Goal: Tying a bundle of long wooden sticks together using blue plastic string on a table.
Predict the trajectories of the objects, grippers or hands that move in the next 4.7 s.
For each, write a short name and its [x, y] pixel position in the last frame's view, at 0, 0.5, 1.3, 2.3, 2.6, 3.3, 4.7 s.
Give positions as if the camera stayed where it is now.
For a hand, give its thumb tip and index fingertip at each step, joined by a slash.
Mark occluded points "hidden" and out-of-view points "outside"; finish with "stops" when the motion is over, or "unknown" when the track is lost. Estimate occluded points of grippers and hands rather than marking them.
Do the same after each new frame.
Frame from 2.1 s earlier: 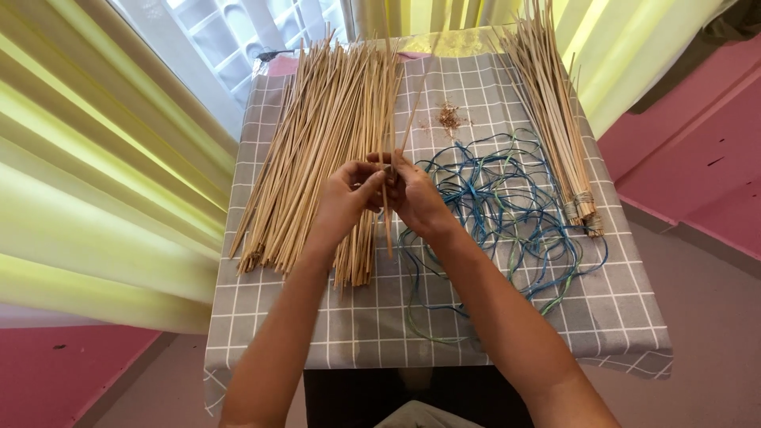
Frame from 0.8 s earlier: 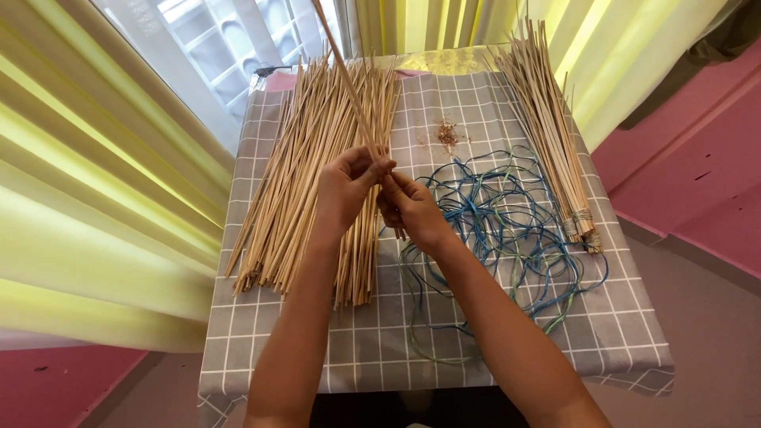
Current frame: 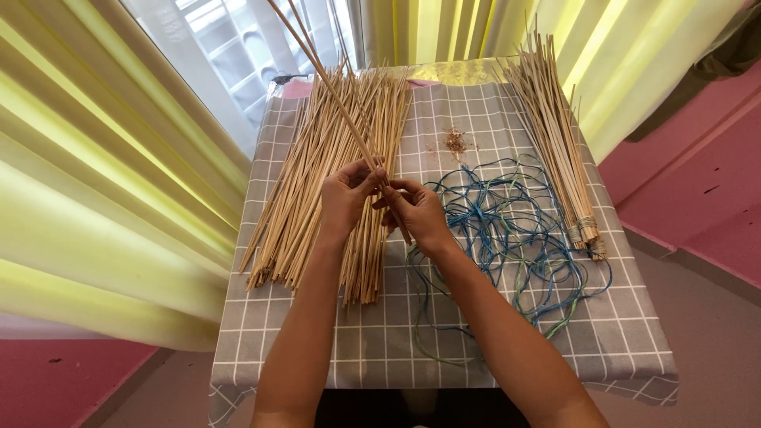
small bunch of long wooden sticks: [351, 125] [366, 121] [362, 130] [361, 126] [366, 130] [368, 132] [401, 137]
left hand: [386, 170]/[381, 161] [387, 171]/[382, 165] [384, 169]/[377, 163] [389, 172]/[381, 167] [385, 171]/[379, 168] [387, 170]/[380, 165] [355, 209]/[344, 207]
right hand: [384, 186]/[383, 185] [387, 182]/[384, 181] [385, 183]/[379, 183] [392, 183]/[381, 186] [385, 188]/[378, 185] [386, 185]/[386, 187] [408, 176]/[398, 182]

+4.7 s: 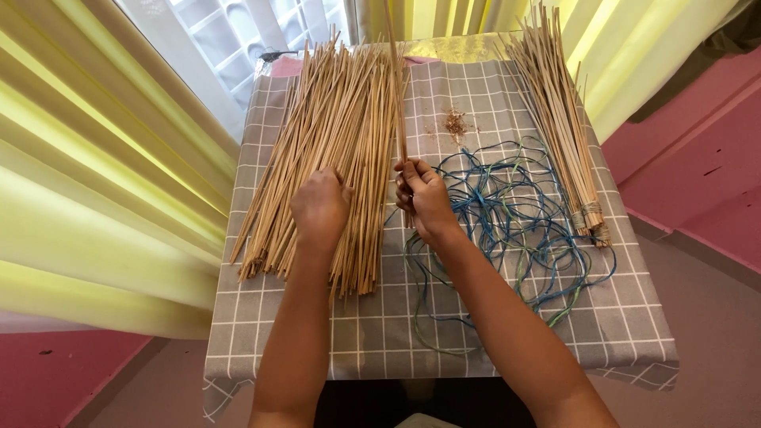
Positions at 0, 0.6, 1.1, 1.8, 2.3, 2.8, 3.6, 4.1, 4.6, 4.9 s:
small bunch of long wooden sticks: [400, 119] [401, 115] [395, 126] [420, 125] [419, 125] [413, 130] [420, 139] [402, 142] [421, 139] [404, 142]
left hand: [350, 196]/[339, 194] [349, 174]/[348, 178] [375, 175]/[370, 176] [373, 202]/[356, 179] [370, 194]/[361, 198] [390, 183]/[387, 186] [351, 173]/[347, 176] [364, 175]/[356, 176] [351, 183]/[345, 184] [330, 142]/[328, 139]
right hand: [406, 161]/[396, 168] [407, 161]/[393, 170] [396, 163]/[390, 178] [417, 153]/[403, 171] [416, 155]/[403, 172] [399, 160]/[389, 174] [410, 158]/[397, 178] [395, 167]/[390, 182] [404, 161]/[395, 175] [392, 167]/[380, 180]

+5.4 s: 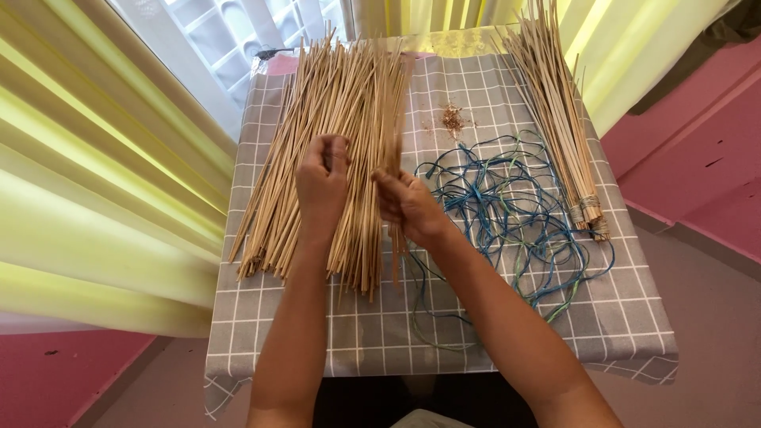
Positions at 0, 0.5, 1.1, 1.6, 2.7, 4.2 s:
small bunch of long wooden sticks: [392, 140] [423, 136] [418, 137] [413, 137] [409, 136] [379, 139]
left hand: [344, 144]/[348, 147] [361, 190]/[349, 195] [345, 177]/[342, 181] [357, 155]/[349, 155] [354, 152]/[354, 155] [345, 144]/[344, 142]
right hand: [378, 172]/[378, 179] [396, 165]/[395, 167] [403, 162]/[398, 164] [401, 159]/[390, 167] [394, 158]/[388, 174] [370, 173]/[366, 187]

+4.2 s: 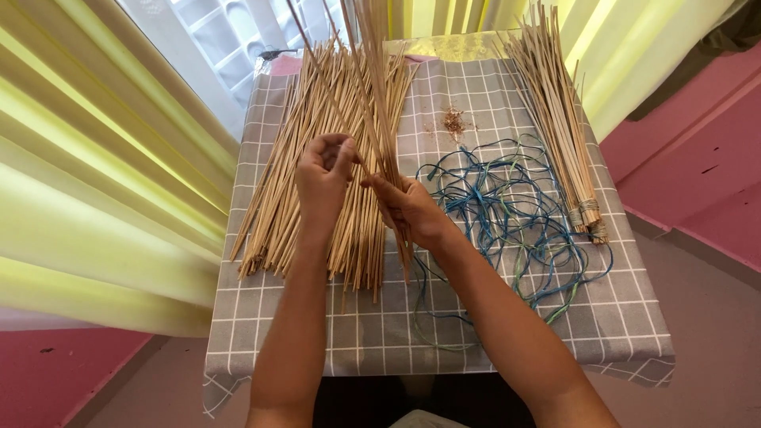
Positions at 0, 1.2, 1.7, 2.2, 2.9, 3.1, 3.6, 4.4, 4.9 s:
small bunch of long wooden sticks: [384, 140] [399, 139] [391, 140] [404, 137] [401, 139] [399, 137] [382, 141] [401, 141] [406, 137]
left hand: [350, 144]/[349, 143] [347, 144]/[346, 143] [333, 183]/[326, 181] [321, 170]/[318, 172] [223, 122]/[225, 121] [212, 128]/[219, 127] [352, 137]/[349, 136] [349, 173]/[342, 174] [337, 181]/[333, 185]
right hand: [375, 174]/[370, 188] [391, 163]/[372, 175] [382, 170]/[380, 184] [388, 166]/[382, 180] [394, 168]/[383, 173] [392, 168]/[382, 174] [374, 176]/[373, 181] [390, 164]/[383, 180] [396, 162]/[387, 173]

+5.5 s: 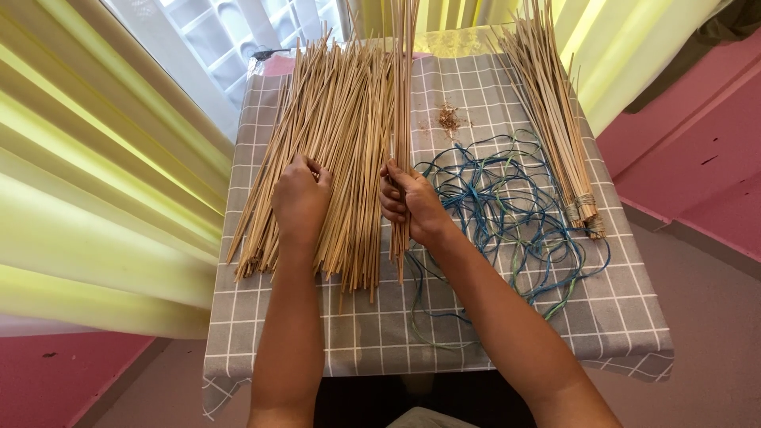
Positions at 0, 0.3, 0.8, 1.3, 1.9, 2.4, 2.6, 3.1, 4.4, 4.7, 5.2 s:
small bunch of long wooden sticks: [402, 137] [402, 137] [396, 138] [396, 134] [401, 134] [403, 133] [399, 133] [430, 132] [395, 134] [399, 129] [423, 125]
left hand: [323, 174]/[317, 176] [295, 155]/[294, 158] [379, 159]/[373, 156] [347, 181]/[336, 179] [332, 180]/[327, 183] [366, 157]/[364, 157] [380, 160]/[374, 159] [367, 202]/[370, 196] [362, 154]/[359, 152] [365, 155]/[370, 158] [375, 196]/[363, 196]
right hand: [391, 161]/[383, 171] [393, 160]/[382, 170] [380, 164]/[375, 173] [386, 163]/[376, 173] [390, 162]/[378, 172] [390, 162]/[382, 173] [382, 163]/[375, 171] [417, 150]/[404, 158] [385, 164]/[379, 173] [393, 156]/[385, 167] [414, 147]/[399, 158]

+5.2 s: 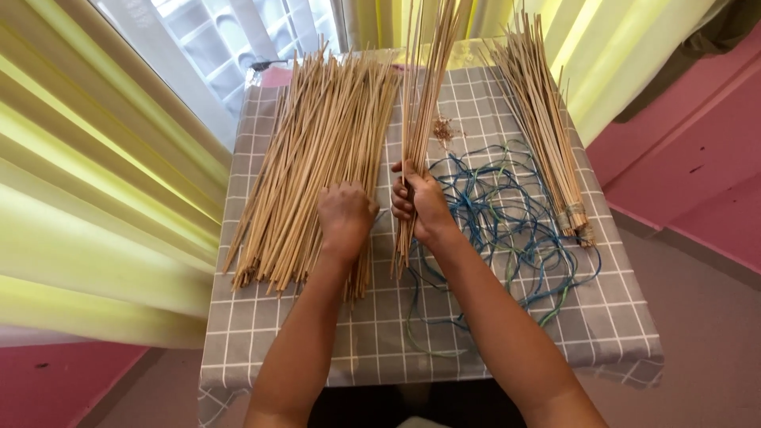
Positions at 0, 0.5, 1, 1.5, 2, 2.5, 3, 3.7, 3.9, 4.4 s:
small bunch of long wooden sticks: [417, 137] [406, 138] [402, 139] [406, 144] [399, 146] [403, 144] [387, 146] [405, 145] stops
left hand: [371, 206]/[359, 205] [379, 182]/[374, 186] [345, 198]/[336, 197] [341, 166]/[335, 161] [357, 179]/[346, 181] [345, 185]/[338, 189] [366, 167]/[367, 169] [353, 201]/[341, 199] [357, 202]/[341, 199] [346, 198]/[339, 203]
right hand: [409, 158]/[395, 168] [394, 162]/[379, 174] [390, 167]/[385, 178] [390, 166]/[382, 178] [383, 173]/[376, 180] [388, 169]/[378, 175] [372, 176]/[367, 181] [393, 167]/[382, 170] stops

